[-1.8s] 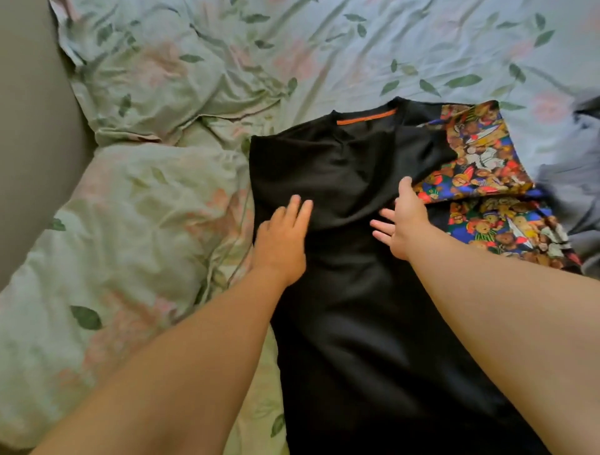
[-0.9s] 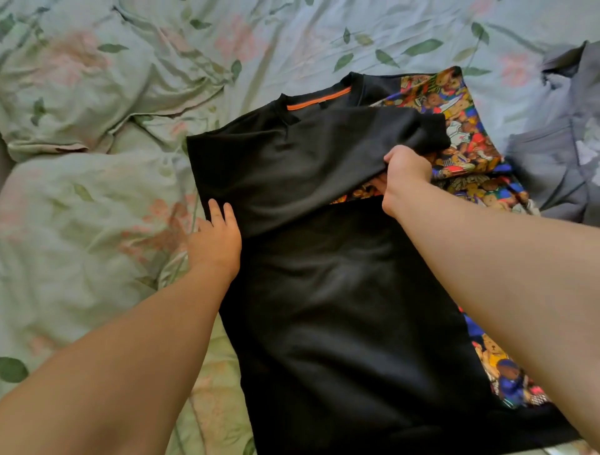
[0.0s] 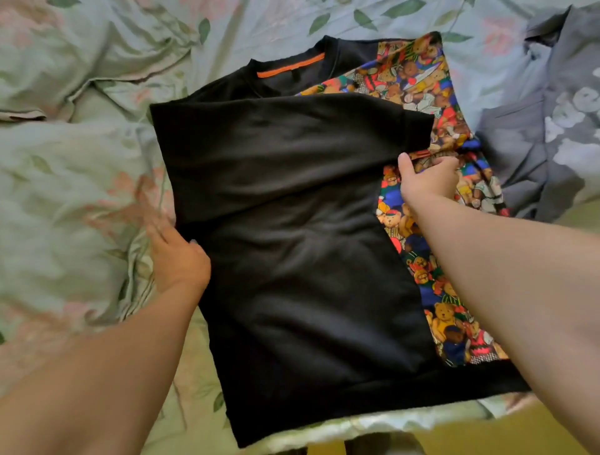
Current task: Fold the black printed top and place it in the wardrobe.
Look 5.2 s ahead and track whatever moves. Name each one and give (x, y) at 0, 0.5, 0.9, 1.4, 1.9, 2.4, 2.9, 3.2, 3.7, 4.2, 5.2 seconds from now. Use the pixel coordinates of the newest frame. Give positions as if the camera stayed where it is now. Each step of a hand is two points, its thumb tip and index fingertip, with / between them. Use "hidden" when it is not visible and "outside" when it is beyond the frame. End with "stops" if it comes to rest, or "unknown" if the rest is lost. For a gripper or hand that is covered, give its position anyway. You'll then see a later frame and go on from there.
black top with teddy bear print: (323, 220) (310, 221) (317, 230) (329, 230) (333, 227) (320, 200) (317, 196) (319, 193) (321, 200) (353, 305) (351, 317)
left hand: (192, 240)/(159, 214) (254, 395)/(240, 388) (242, 432)/(230, 411) (240, 417)/(217, 401) (201, 182)/(198, 164) (188, 136)/(173, 96) (208, 130)/(203, 112) (203, 117)/(202, 108) (215, 135)/(210, 123) (201, 282)/(208, 258) (266, 427)/(266, 408)
right hand: (407, 153)/(435, 161) (499, 328)/(527, 310) (535, 358)/(554, 355) (492, 316)/(533, 287) (429, 124)/(447, 97) (378, 101)/(393, 42) (383, 103)/(381, 35) (378, 72)/(388, 49) (379, 101)/(385, 87) (499, 179)/(495, 170) (528, 371)/(518, 366)

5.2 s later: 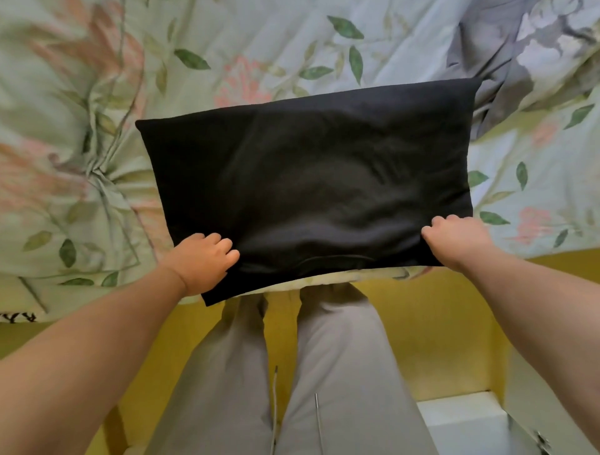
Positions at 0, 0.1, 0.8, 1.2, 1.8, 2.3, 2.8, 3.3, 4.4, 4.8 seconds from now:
black top with teddy bear print: (314, 188) (313, 188) (321, 186) (320, 183) (311, 134) (312, 130) (316, 129) (311, 139) (307, 139) (312, 138)
left hand: (233, 266)/(234, 256) (235, 269)/(234, 257) (150, 95)/(166, 114) (153, 107)/(164, 114) (129, 42)/(131, 51) (304, 189)/(293, 154) (304, 118)/(291, 86) (296, 81)/(277, 48) (189, 84)/(156, 51) (191, 85)/(162, 56)
right hand: (441, 235)/(435, 234) (444, 238)/(437, 237) (479, 71)/(473, 93) (466, 68)/(466, 80) outside/(471, 17) (349, 144)/(369, 111) (333, 115)/(351, 85) (314, 79)/(328, 48) (391, 64)/(414, 33) (426, 62)/(457, 37)

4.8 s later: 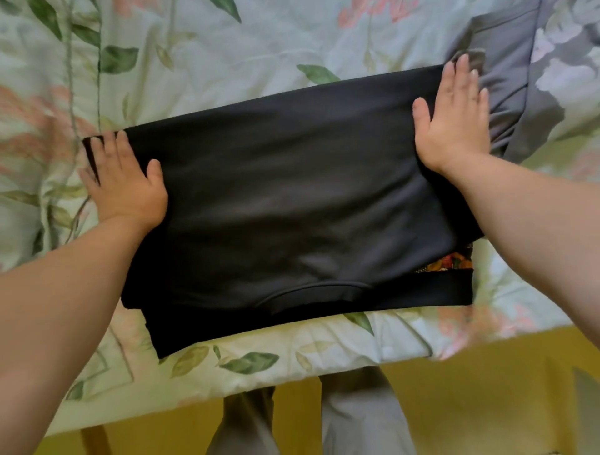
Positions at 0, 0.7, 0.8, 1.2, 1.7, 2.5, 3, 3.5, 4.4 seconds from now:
black top with teddy bear print: (295, 202) (303, 198) (308, 199) (411, 211) (309, 235) (285, 238) (298, 236) (299, 222) (297, 233)
left hand: (149, 162)/(114, 135) (353, 196)/(329, 156) (357, 194)/(329, 156) (465, 192)/(436, 157) (224, 126)/(242, 130) (265, 177)/(252, 131) (272, 177)/(253, 137) (298, 256)/(276, 216) (223, 243)/(202, 234)
right hand: (421, 101)/(456, 66) (457, 183)/(451, 181) (472, 178)/(465, 167) (592, 197)/(587, 130) (220, 301)/(234, 224) (306, 164)/(324, 128) (314, 147)/(339, 110) (331, 238)/(359, 205) (369, 216)/(382, 210)

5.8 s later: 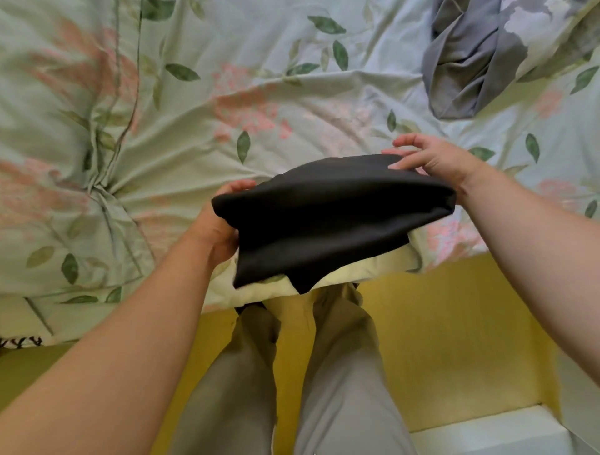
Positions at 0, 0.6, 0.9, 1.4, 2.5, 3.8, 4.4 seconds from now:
black top with teddy bear print: (328, 216) (339, 218) (335, 214) (335, 215) (449, 206) hidden hidden
left hand: (247, 194)/(257, 191) (285, 223)/(283, 232) (284, 236)/(286, 229) (297, 245)/(270, 242) (345, 27)/(310, 113) unknown
right hand: (390, 169)/(390, 149) (391, 161)/(394, 191) (382, 183)/(381, 185) (372, 200)/(385, 187) outside/(592, 224) unknown

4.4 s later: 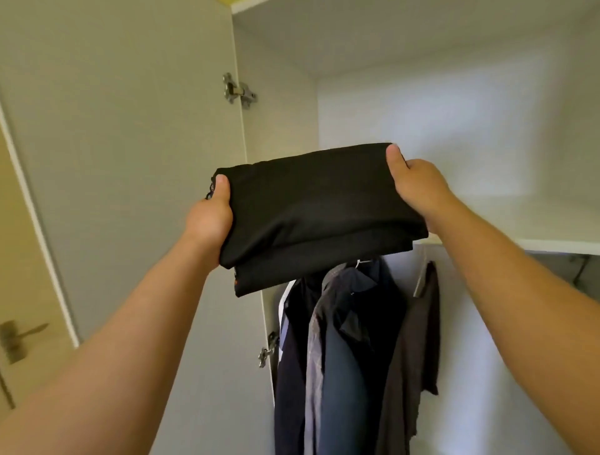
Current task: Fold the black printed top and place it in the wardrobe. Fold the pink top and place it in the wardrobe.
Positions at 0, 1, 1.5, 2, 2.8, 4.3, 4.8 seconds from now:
black top with teddy bear print: (317, 214) (416, 212) (409, 207) (420, 195) (412, 185) hidden hidden
left hand: (222, 173)/(230, 203) (365, 185)/(354, 195) (397, 225)/(402, 184) (404, 208)/(411, 186) (398, 194)/(395, 180) outside unknown
right hand: (392, 144)/(393, 186) (475, 182)/(482, 195) (425, 186)/(440, 189) (424, 198)/(441, 203) (434, 189)/(434, 191) (80, 439)/(127, 448) outside

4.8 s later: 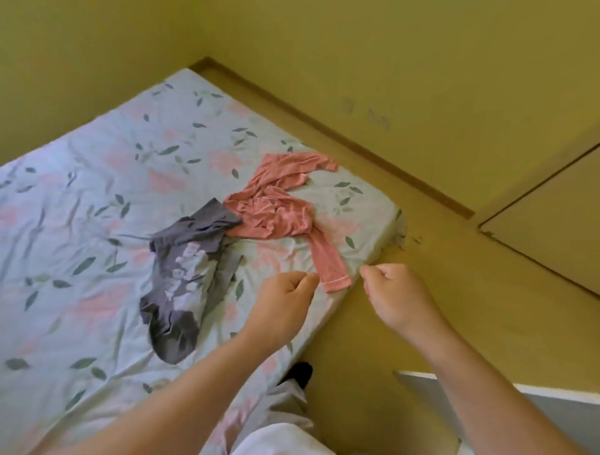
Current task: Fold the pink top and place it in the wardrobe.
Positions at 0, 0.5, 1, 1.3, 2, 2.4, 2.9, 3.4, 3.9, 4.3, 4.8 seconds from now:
pink long-sleeved top: (277, 206) (277, 206) (276, 209) (278, 209) (282, 211) (301, 220) (312, 211) (292, 168) (310, 141) (347, 200) (344, 180)
left hand: (314, 271)/(296, 302) (258, 249)/(259, 263) (257, 247)/(258, 250) (253, 257)/(257, 257) (267, 228)/(247, 201) (286, 208)/(274, 216) (297, 164)/(274, 166) outside outside (387, 189)/(350, 147) (338, 150)/(335, 152)
right hand: (367, 271)/(379, 297) (294, 242)/(292, 254) (287, 227)/(295, 210) (285, 219)/(287, 222) (268, 179)/(272, 192) (290, 135)/(293, 156) (404, 67)/(386, 100) (354, 167)/(380, 92) (352, 183)/(350, 196) (392, 45)/(363, 68) (419, 66)/(374, 66)

